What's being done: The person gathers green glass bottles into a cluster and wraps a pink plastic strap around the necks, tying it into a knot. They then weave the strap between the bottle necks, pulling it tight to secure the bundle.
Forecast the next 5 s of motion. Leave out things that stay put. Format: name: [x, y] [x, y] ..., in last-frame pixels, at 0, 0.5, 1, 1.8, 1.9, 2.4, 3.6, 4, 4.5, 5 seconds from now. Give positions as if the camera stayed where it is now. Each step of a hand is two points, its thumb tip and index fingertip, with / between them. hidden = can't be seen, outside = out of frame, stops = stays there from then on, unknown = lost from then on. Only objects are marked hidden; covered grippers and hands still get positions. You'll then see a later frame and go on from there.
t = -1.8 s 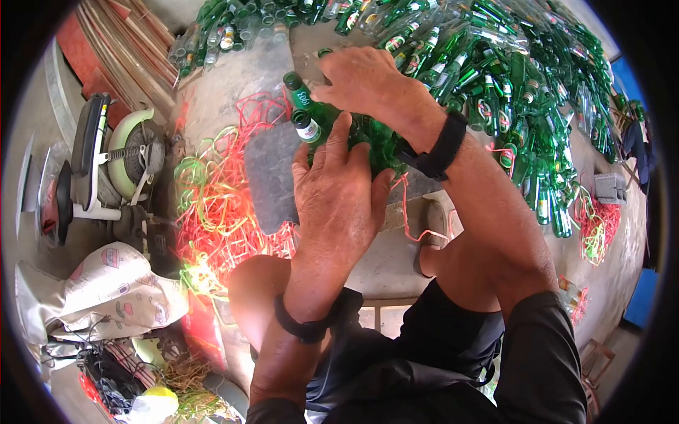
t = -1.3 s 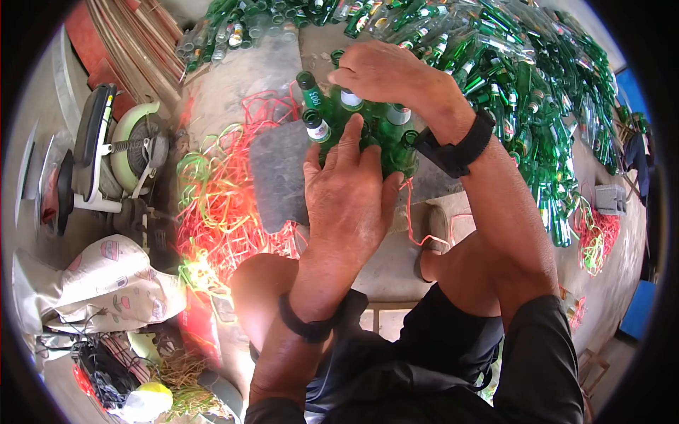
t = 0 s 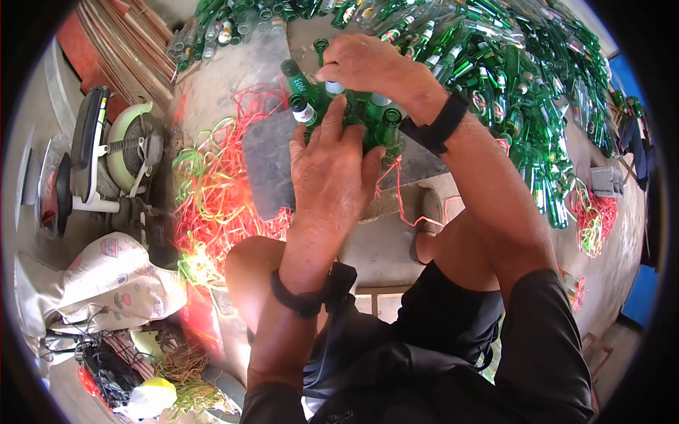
pink plastic strap: [400, 196] [400, 196] [401, 204] [411, 164] [414, 159] [410, 138] [403, 105] [409, 119] [393, 118] [422, 165]
cluster of green glass bottles: [344, 104] [346, 112] [347, 115] stops
left hand: [372, 152]/[358, 129] [375, 153]/[359, 127] [374, 151]/[358, 121] [387, 168]/[384, 148] [393, 175]/[386, 148] [414, 169]/[381, 132] [411, 152]/[375, 120] [409, 154]/[376, 124] [412, 181]/[395, 133] [411, 180]/[409, 172]
right hand: [319, 70]/[340, 67] [412, 79]/[423, 83] [400, 200]/[416, 186] [427, 159]/[437, 160] [430, 154]/[441, 155] [429, 123]/[434, 124] [410, 105]/[413, 106] [416, 128]/[419, 125] [422, 158]/[426, 154] [437, 178]/[442, 178]

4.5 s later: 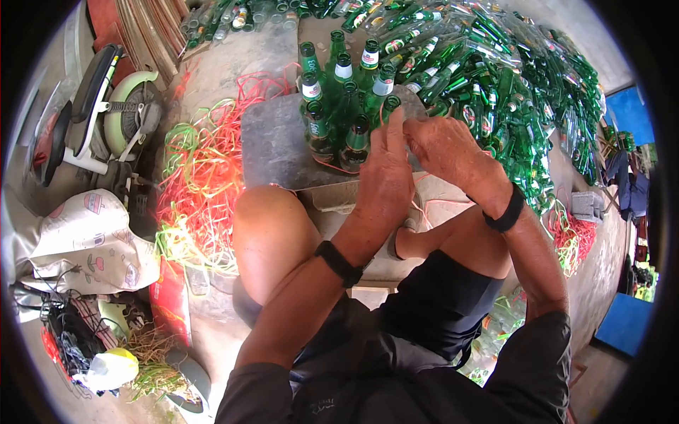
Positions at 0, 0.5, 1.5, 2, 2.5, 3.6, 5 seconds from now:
pink plastic strap: [390, 106] [412, 149] [392, 103] [317, 59] [284, 72] [299, 82] [300, 86]
left hand: [403, 158]/[393, 111] [402, 155]/[401, 147] [338, 141]/[355, 141] [320, 140]/[343, 142] [308, 138]/[331, 139] [305, 127]/[330, 131] [323, 126]/[339, 127]
right hand: [413, 140]/[417, 137] [427, 151]/[431, 152] [472, 74]/[486, 89] [375, 17]/[393, 27] [307, 28]/[321, 28] [347, 37]/[356, 42] [384, 55]/[378, 58]

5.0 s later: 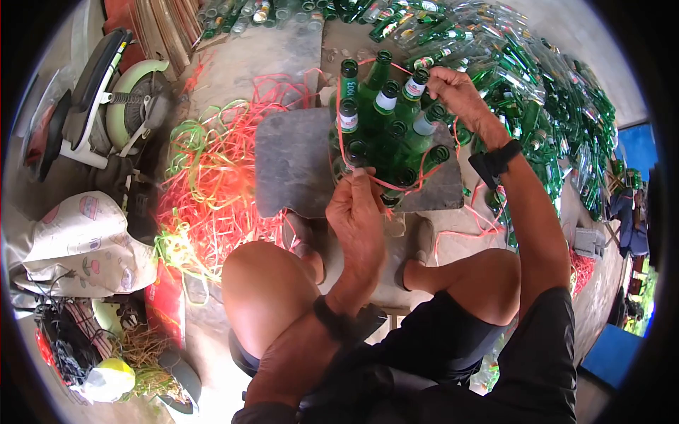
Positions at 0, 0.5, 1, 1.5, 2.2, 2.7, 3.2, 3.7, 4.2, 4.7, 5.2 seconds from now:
pink plastic strap: [338, 117] [355, 165] [365, 170] [367, 169] [372, 172] [374, 173] [383, 179] [386, 178] [389, 182] stops
left hand: [361, 171]/[377, 172] [408, 194]/[391, 168] [410, 188]/[392, 165] [407, 184]/[393, 162] [407, 187]/[394, 164] [404, 188]/[390, 165] [426, 216]/[414, 188] [428, 181]/[412, 153] [429, 174]/[412, 152] [431, 175]/[412, 153] [438, 176]/[418, 151]
right hand: [428, 85]/[420, 87] [440, 128]/[438, 100] [430, 128]/[436, 111] [445, 155]/[443, 115] [438, 171]/[442, 126] [438, 176]/[446, 135] [435, 173]/[449, 153] [436, 174]/[447, 161] [442, 173]/[451, 165] [439, 178]/[451, 173] [445, 188]/[451, 187]

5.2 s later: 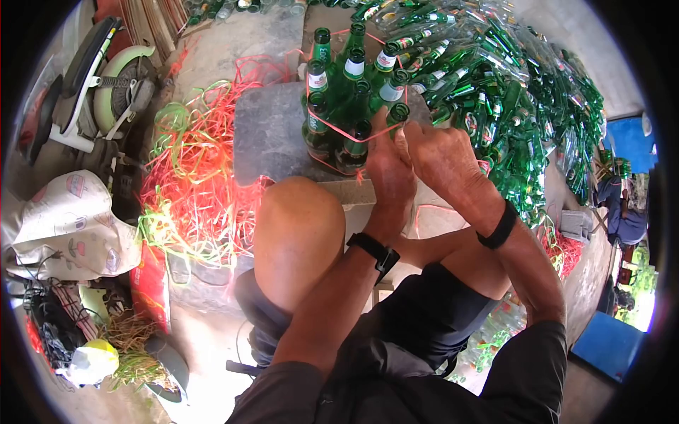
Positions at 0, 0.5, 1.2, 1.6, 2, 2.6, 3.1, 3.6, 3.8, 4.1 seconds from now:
left hand: [406, 130]/[386, 108] [405, 131]/[389, 108] [401, 133]/[382, 109] [400, 133]/[387, 111] [400, 133]/[387, 108] [400, 134]/[391, 112] [400, 133]/[388, 113] [401, 148]/[389, 123] [392, 150]/[385, 136] [397, 137]/[402, 136]
right hand: [414, 142]/[420, 141] [404, 148]/[401, 141] [391, 107]/[395, 107] [391, 103]/[394, 102] [396, 98]/[396, 98] [417, 108]/[416, 107] [418, 125]/[419, 124] [411, 155]/[414, 146] [404, 162]/[410, 153] [402, 164]/[401, 156]

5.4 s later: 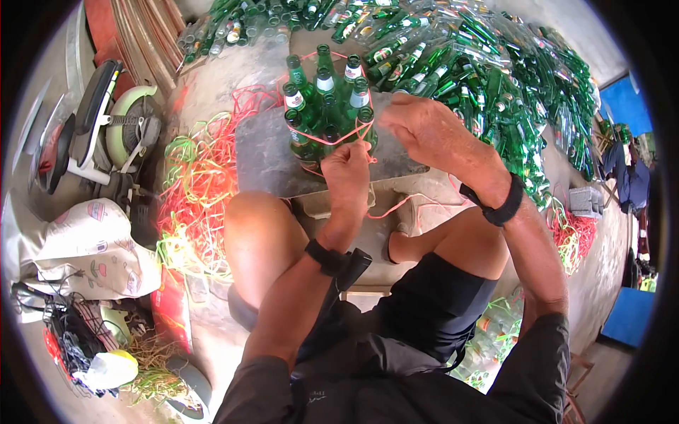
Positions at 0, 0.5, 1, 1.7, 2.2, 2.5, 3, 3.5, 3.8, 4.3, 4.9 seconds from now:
pink plastic strap: [348, 136] [341, 141] [337, 143] [336, 144] [333, 145] [334, 145] [331, 144] [332, 144] [344, 138] [348, 134] [349, 133]
left hand: [360, 142]/[372, 149] [347, 147]/[357, 163] [346, 146]/[355, 166] [346, 142]/[354, 146] [348, 141]/[356, 147] [349, 140]/[358, 147] [348, 143]/[356, 148] [346, 142]/[355, 149] [351, 148]/[358, 148] [352, 140]/[368, 144] [355, 140]/[370, 145]
right hand: [397, 127]/[392, 124] [352, 119]/[352, 117] [362, 135]/[346, 124] [350, 125]/[348, 134] [353, 137]/[346, 128] [356, 133]/[351, 129] [353, 138]/[350, 128] [347, 137]/[347, 130] [349, 117]/[355, 126] [363, 102]/[345, 93] [364, 109]/[337, 83]

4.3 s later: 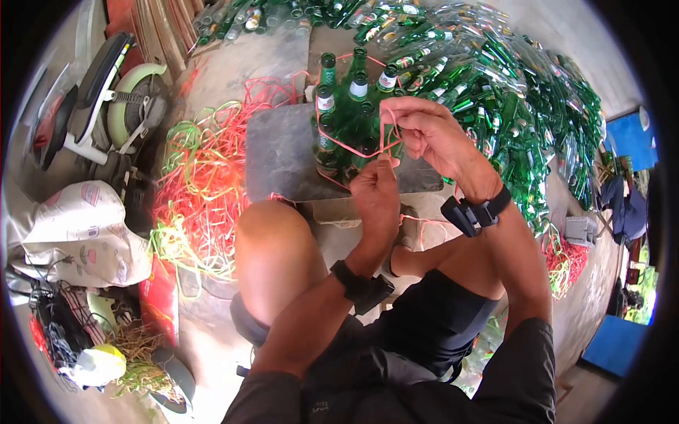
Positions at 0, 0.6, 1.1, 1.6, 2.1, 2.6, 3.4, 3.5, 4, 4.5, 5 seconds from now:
left hand: [384, 156]/[398, 162] [386, 156]/[399, 162] [386, 158]/[400, 164] [386, 156]/[401, 163] [388, 155]/[402, 163] [388, 152]/[404, 161] [392, 152]/[405, 156] [391, 154]/[405, 159] [387, 158]/[402, 167] [389, 158]/[402, 166] [390, 171]/[402, 177]
right hand: [403, 119]/[385, 106] [404, 127]/[379, 94] [398, 128]/[366, 95] [386, 121]/[355, 100] [382, 111]/[360, 97] [373, 116]/[358, 98] [367, 128]/[352, 114] [367, 127]/[351, 111] [367, 116]/[358, 108] [357, 111]/[366, 112] [359, 112]/[363, 105]

